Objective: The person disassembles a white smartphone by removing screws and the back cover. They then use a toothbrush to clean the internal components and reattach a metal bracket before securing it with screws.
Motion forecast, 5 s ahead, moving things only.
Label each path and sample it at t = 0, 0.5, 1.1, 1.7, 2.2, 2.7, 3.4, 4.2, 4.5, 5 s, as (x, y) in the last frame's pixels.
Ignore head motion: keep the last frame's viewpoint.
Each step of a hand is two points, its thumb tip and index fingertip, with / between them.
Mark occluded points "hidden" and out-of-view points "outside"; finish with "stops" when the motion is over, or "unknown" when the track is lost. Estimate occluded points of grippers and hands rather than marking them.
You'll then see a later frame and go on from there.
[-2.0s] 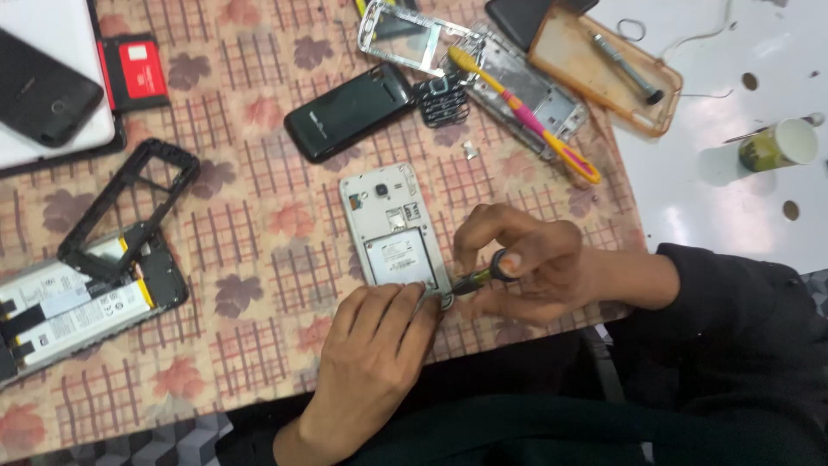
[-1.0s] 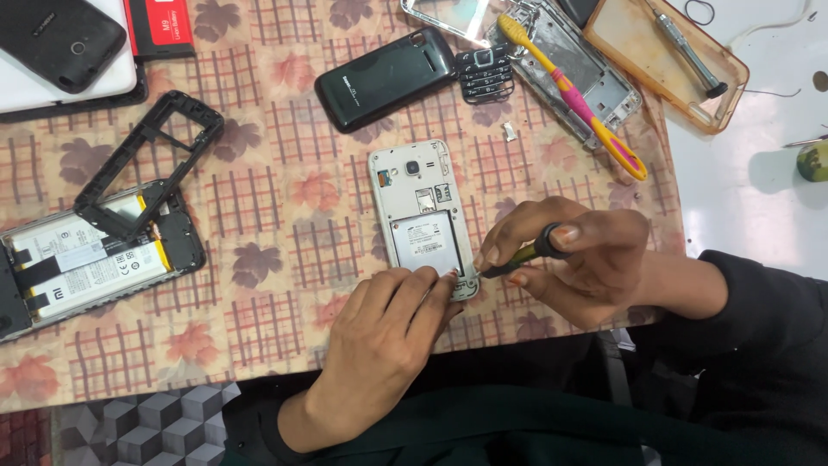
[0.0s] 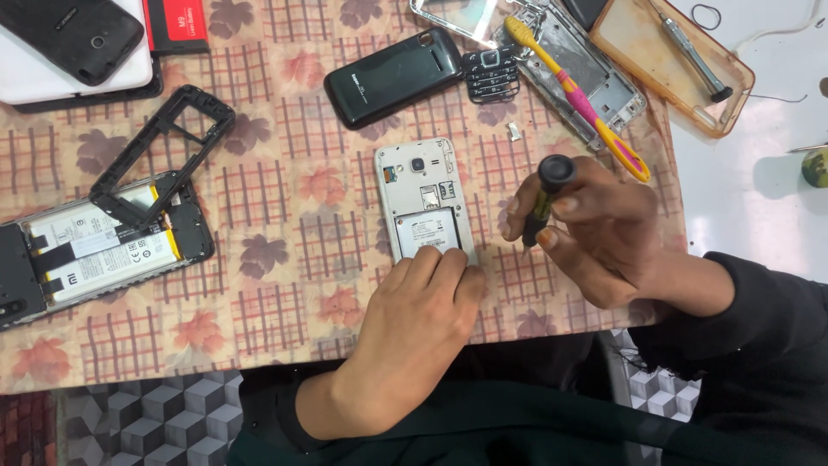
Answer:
black and green screwdriver: (542, 206) (523, 168) (492, 216) (494, 233) (538, 111) (550, 117) (471, 279) (465, 299) (472, 326) (475, 325)
left hand: (453, 306)/(469, 277) (447, 293)/(454, 281) (474, 267)/(463, 263) (520, 278)/(504, 272) (431, 326)/(432, 284) (456, 321)/(454, 277) (435, 324)/(430, 290) (440, 322)/(437, 285) stops
right hand: (541, 227)/(566, 204) (550, 197)/(509, 193) (496, 271)/(481, 244) (523, 288)/(515, 278) (524, 163)/(527, 144) (559, 153)/(522, 141) (466, 314)/(493, 260) (468, 330)/(490, 295) (499, 355)/(489, 333) (493, 349)/(496, 333)

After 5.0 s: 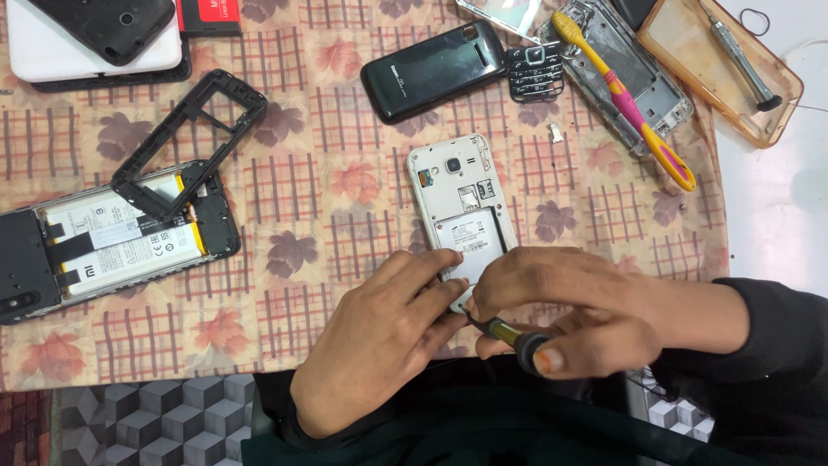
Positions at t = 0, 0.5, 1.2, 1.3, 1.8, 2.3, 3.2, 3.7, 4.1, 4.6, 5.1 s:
black and green screwdriver: (507, 334) (512, 315) (501, 313) (503, 326) (516, 321) (513, 313) (511, 307) (498, 319) (518, 301) (517, 303) (580, 252)
left hand: (462, 325)/(462, 287) (461, 326)/(459, 285) (455, 331)/(456, 282) (454, 337)/(449, 290) (456, 330)/(455, 279) (466, 324)/(460, 279) (464, 324)/(455, 287) (464, 323)/(456, 283) (468, 326)/(459, 282) (468, 325)/(461, 283) (444, 326)/(436, 286)
right hand: (524, 359)/(533, 344) (493, 339)/(540, 329) (528, 326)/(539, 322) (536, 352)/(546, 343) (519, 346)/(550, 335) (523, 354)/(563, 317) (523, 318)/(543, 320) (524, 340)/(547, 326) (527, 326)/(562, 308) (525, 326)/(559, 312) (573, 276)/(615, 241)

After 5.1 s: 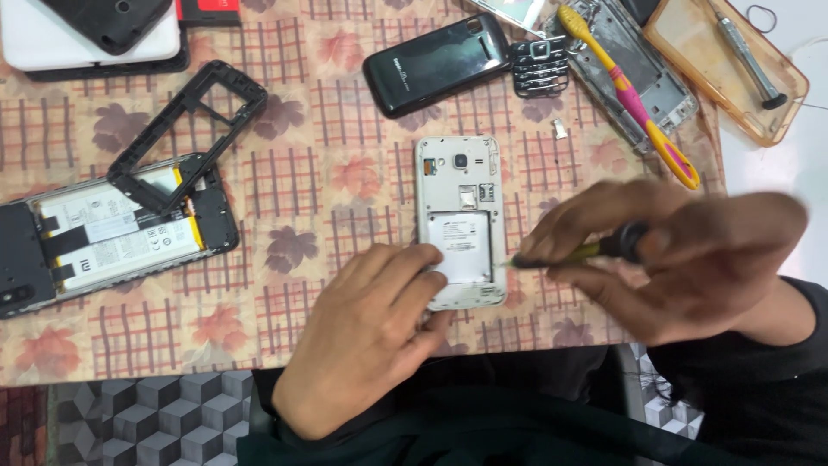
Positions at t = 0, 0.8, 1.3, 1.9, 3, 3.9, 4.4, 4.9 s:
white smartphone with open back: (461, 223) (428, 226) (383, 245) (395, 257) (415, 267) (418, 268) stops
black and green screwdriver: (583, 250) (620, 129) (608, 125) (582, 119) (641, 248) (590, 201) (600, 212) (585, 216)
left hand: (444, 323)/(437, 282) (436, 296)/(435, 248) (367, 313)/(378, 285) (454, 285)/(455, 246) (485, 322)/(472, 270) (485, 331)/(477, 278) (486, 330)/(478, 280) (488, 327)/(481, 273)
right hand: (575, 274)/(620, 239) (599, 149)/(683, 103) (589, 151)/(665, 91) (542, 171)/(616, 83) (615, 246)/(588, 239) (554, 235)/(637, 163) (558, 237)/(642, 173) (559, 235)/(619, 180)

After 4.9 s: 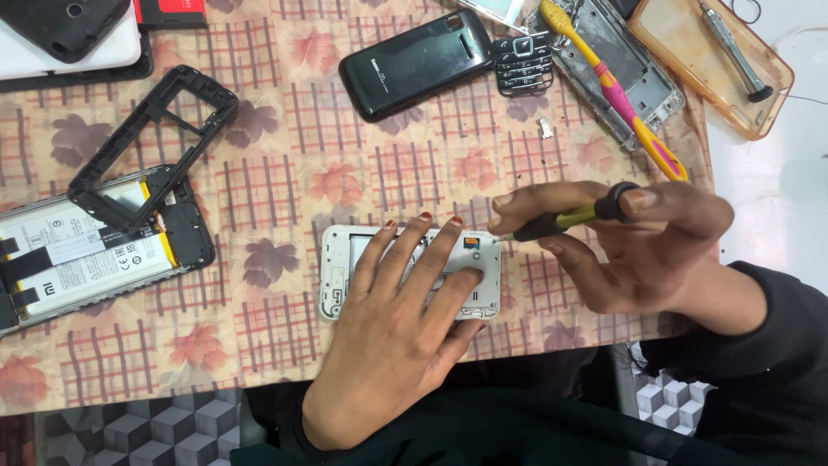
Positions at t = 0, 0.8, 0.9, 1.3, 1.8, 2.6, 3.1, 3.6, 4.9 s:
black and green screwdriver: (573, 217) (579, 242) (582, 240) (609, 185) (507, 213) (597, 180) (582, 277) (580, 276) (571, 288)
left hand: (480, 329)/(470, 276) (492, 327)/(479, 270) (492, 328)/(478, 271) (496, 333)/(480, 273) (493, 329)/(479, 273) (472, 323)/(467, 275) (478, 319)/(465, 269) (478, 318)/(459, 271) (464, 324)/(443, 272)
right hand: (548, 236)/(607, 182) (552, 268)/(631, 227) (561, 255)/(638, 220) (568, 224)/(546, 215) (524, 241)/(504, 224) (588, 199)/(554, 190) (561, 303)/(609, 268) (544, 307)/(620, 245) (567, 319)/(644, 278)

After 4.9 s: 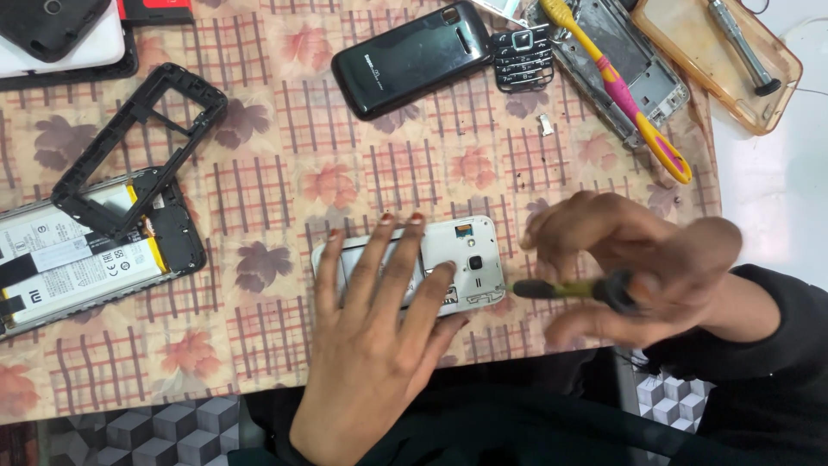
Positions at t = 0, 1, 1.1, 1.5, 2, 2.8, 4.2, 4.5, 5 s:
black and green screwdriver: (572, 289) (582, 279) (569, 281) (586, 268) (503, 261) (499, 210) (523, 212) (552, 226) (509, 261)
left hand: (463, 323)/(442, 272) (459, 331)/(423, 266) (458, 330)/(422, 266) (461, 329)/(422, 266) (465, 329)/(421, 266) (455, 303)/(405, 247) (463, 312)/(427, 245) (463, 315)/(419, 248) (469, 318)/(417, 253)
right hand: (568, 320)/(647, 279) (566, 304)/(621, 265) (567, 305)/(617, 269) (553, 304)/(545, 305) (519, 293)/(512, 275) (515, 247)/(494, 225) (514, 261)/(491, 184) (516, 252)/(504, 191) (517, 271)/(496, 239)

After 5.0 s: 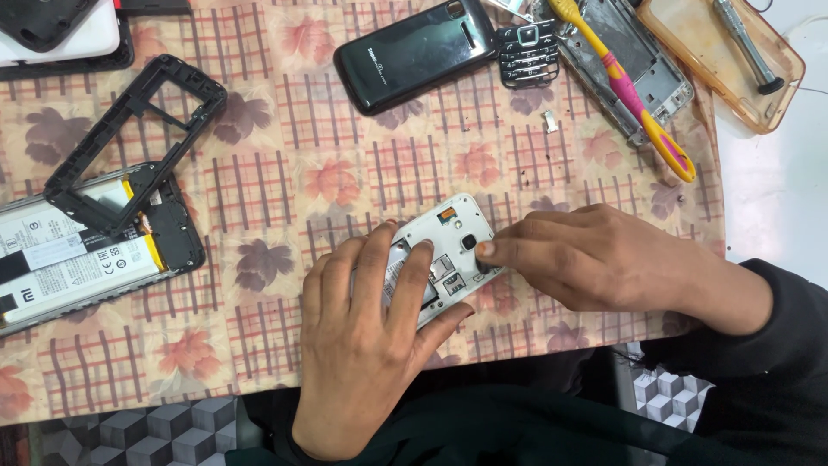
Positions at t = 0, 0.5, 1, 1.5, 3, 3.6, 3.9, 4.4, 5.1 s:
white smartphone with open back: (418, 265) (419, 265) (419, 266) (418, 265) (417, 265) (418, 264) (417, 265) (418, 265) (414, 285)
black and green screwdriver: (510, 259) (591, 246) (605, 249) (592, 257) (592, 248) (599, 245) (660, 202) (611, 156) (610, 147)
left hand: (469, 317)/(417, 251) (458, 323)/(420, 251) (460, 326)/(425, 255) (461, 323)/(423, 252) (457, 323)/(421, 250) (458, 325)/(422, 252) (460, 325)/(423, 254) (455, 334)/(415, 255) (427, 374)/(387, 289)
right hand: (517, 269)/(497, 237) (601, 261)/(644, 216) (587, 268)/(649, 222) (569, 276)/(638, 245) (561, 270)/(643, 221) (569, 278)/(658, 216) (584, 232)/(782, 201) (579, 183)/(667, 141) (580, 169)/(668, 127)

